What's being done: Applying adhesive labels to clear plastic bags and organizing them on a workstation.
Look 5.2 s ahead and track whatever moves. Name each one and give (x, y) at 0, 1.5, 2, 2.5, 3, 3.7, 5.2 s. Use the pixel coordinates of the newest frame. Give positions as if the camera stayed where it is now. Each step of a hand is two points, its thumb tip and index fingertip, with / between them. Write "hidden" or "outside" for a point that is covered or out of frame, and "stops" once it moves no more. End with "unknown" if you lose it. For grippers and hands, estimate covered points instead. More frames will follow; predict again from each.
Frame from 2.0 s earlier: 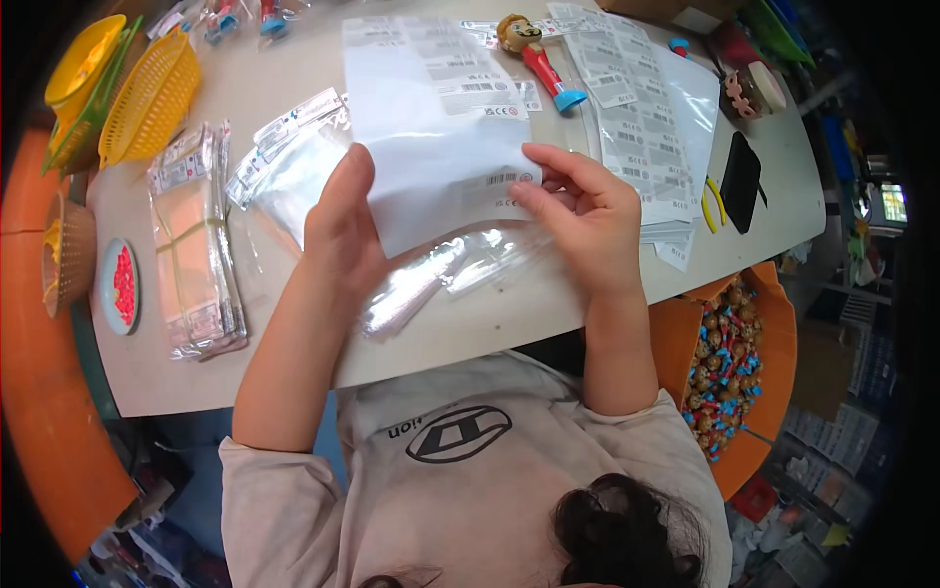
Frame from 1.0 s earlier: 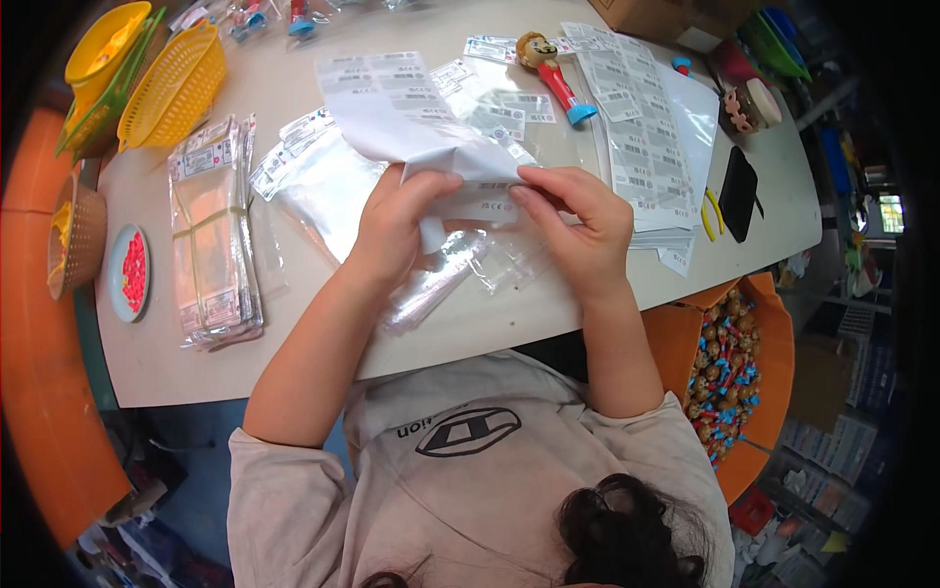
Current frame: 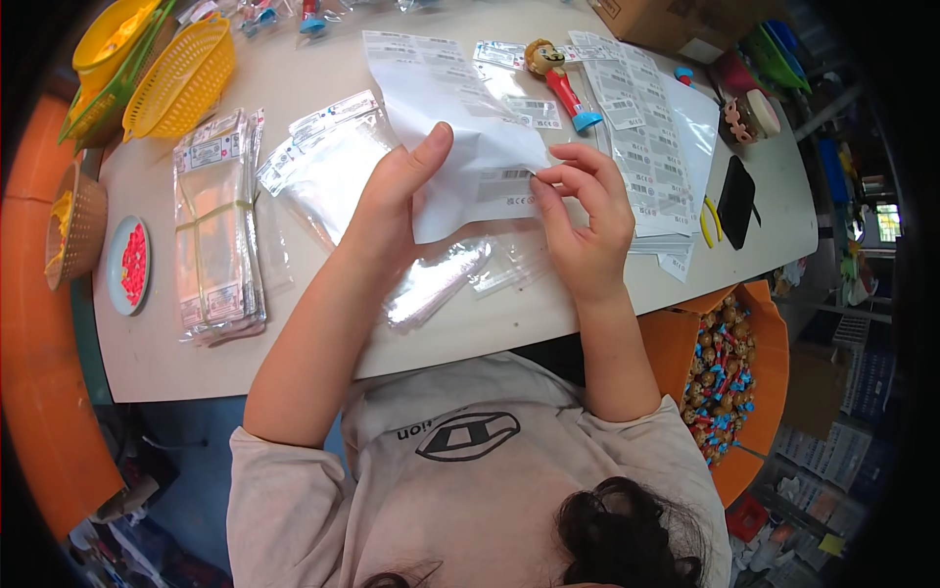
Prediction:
single barcode label: (504, 188) (506, 188) (510, 188) (505, 191) (517, 193) (562, 164) (513, 169)
left hand: (443, 125)/(484, 133) (456, 149)/(460, 138) (452, 143)/(456, 134) (447, 142)/(451, 134) (447, 144)/(453, 138) (436, 144)/(443, 138) (478, 268)/(459, 223)
right hand: (541, 182)/(546, 174) (537, 182)/(541, 176) (542, 183)/(545, 175) (540, 189)/(545, 185) (548, 194)/(556, 186) (596, 175)/(600, 168) (547, 166)/(545, 156)

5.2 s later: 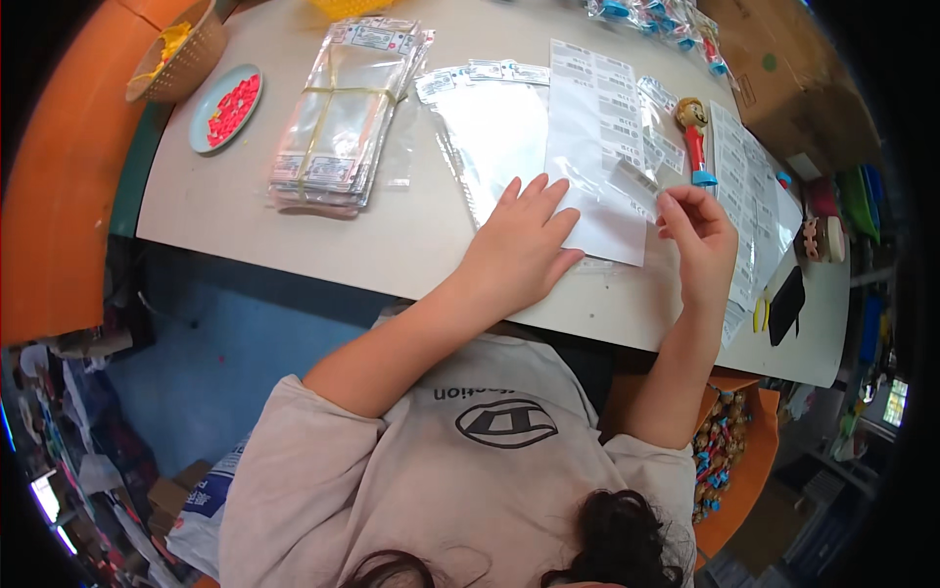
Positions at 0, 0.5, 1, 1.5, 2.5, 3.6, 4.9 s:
white backing sheet of barcode labels: (596, 153) (599, 168) (587, 169) (587, 170) (585, 174) (585, 158) (653, 157)
single barcode label: (636, 188) (609, 178) (685, 161) (644, 145) (620, 192) (704, 136) (676, 96)
loose pile of clear plastic bags: (496, 147) (496, 147) (496, 147) (496, 147) (498, 111) (494, 127) (534, 178)
left hand: (572, 257)/(574, 212) (570, 270)/(569, 232) (559, 267)/(564, 225) (572, 267)/(574, 223) (582, 256)/(549, 146) (569, 195)/(541, 116) (531, 200)/(526, 138)
right hand: (665, 198)/(665, 190) (635, 177)/(634, 173) (707, 178)/(701, 167) (674, 151)/(670, 145) (652, 191)/(650, 187) (642, 197)/(706, 171) (691, 143)/(716, 117)

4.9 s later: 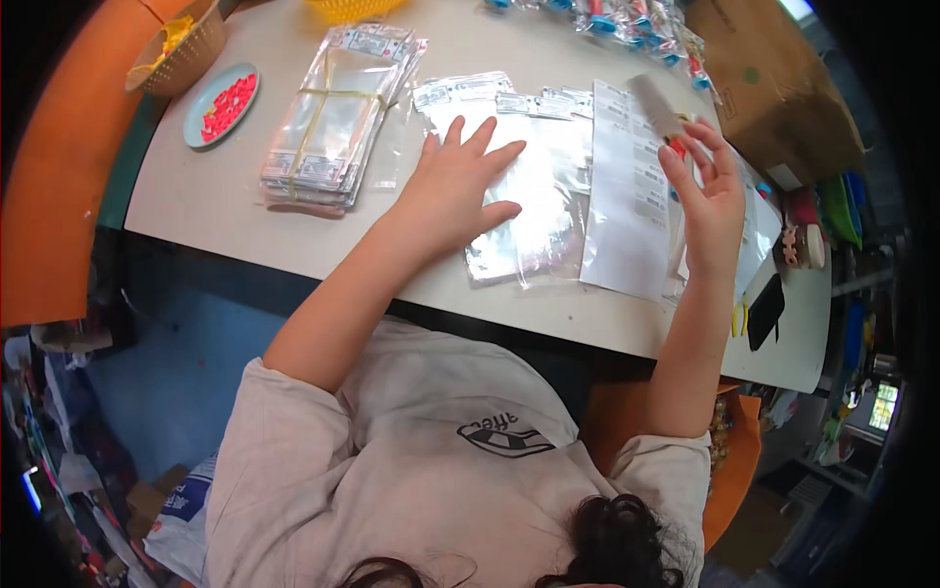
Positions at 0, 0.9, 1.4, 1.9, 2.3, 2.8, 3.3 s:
single barcode label: (654, 106) (521, 185) (517, 186) (518, 185) (518, 183) (517, 182) (502, 168)
loose pile of clear plastic bags: (514, 184) (476, 159) stops
left hand: (511, 206)/(508, 146) (468, 207)/(478, 142) (466, 210)/(479, 143) unknown
right hand: (667, 151)/(692, 126) (543, 167)/(548, 166) (538, 168)/(542, 170) (536, 172)/(543, 170) (533, 171)/(540, 166) (531, 172)/(540, 161) (505, 204)/(504, 150)

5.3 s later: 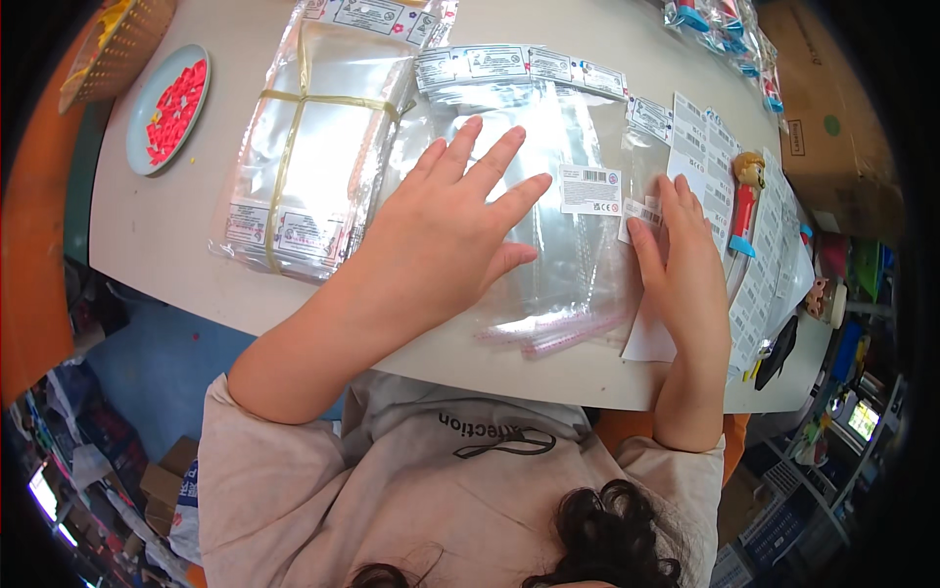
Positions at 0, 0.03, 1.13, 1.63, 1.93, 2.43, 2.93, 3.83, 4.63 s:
white backing sheet of barcode labels: (701, 198) (701, 198) (698, 195) (695, 190) (695, 188) (693, 181) (682, 205) (679, 205) (675, 163)
loose pile of clear plastic bags: (526, 198) (526, 198) (516, 196) (512, 195) (510, 194) (500, 193) (547, 202) (567, 248) (584, 248)
right hand: (641, 224)/(667, 179) (642, 224)/(666, 180) (640, 227)/(651, 173) (639, 219)/(649, 167) (631, 214)/(647, 161) (631, 207)/(644, 154) (655, 199)/(661, 167) (633, 189)/(661, 152) (636, 191)/(651, 155)

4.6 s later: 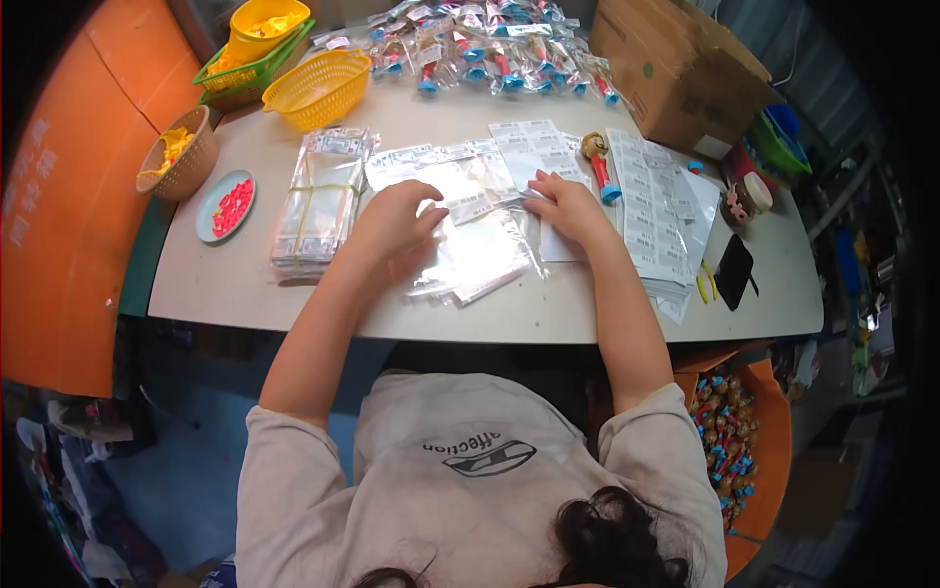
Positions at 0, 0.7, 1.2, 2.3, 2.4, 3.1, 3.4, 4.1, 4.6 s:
white backing sheet of barcode labels: (543, 176) (489, 211) (498, 240) (491, 254) (491, 254) (486, 258) stops
loose pile of clear plastic bags: (458, 218) (405, 207) stops
left hand: (441, 214)/(437, 200) (458, 188)/(466, 181) (465, 180)/(472, 180) (466, 185)/(471, 172) (466, 185)/(469, 173) (458, 184)/(463, 172) (461, 188)/(466, 175) stops
right hand: (526, 208)/(532, 184) (496, 237)/(482, 223) (521, 197)/(534, 159) (489, 213)/(484, 192) (489, 213)/(484, 192) (486, 209)/(480, 192) (488, 216)/(482, 199) stops

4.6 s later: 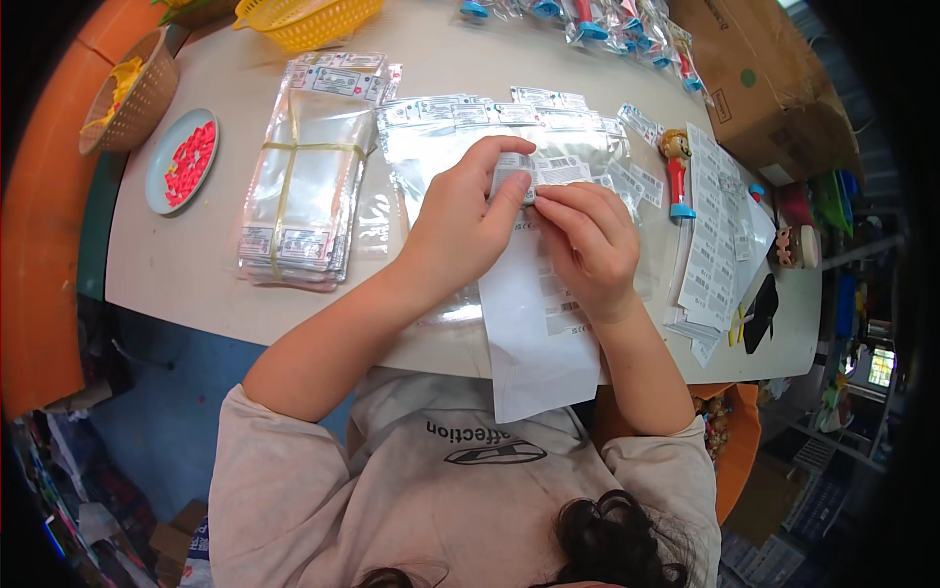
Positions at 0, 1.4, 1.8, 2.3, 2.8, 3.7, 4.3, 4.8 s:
left hand: (520, 182)/(525, 157) (524, 192)/(526, 156) (516, 185)/(519, 149) (513, 166)/(511, 133) (509, 174)/(509, 136) (518, 183)/(515, 148) stops
right hand: (545, 215)/(545, 202) (544, 212)/(545, 201) (544, 207)/(549, 187) (551, 213)/(561, 186) (552, 211)/(560, 188) (555, 216)/(560, 201) (559, 210)/(564, 193) (556, 217)/(559, 202)

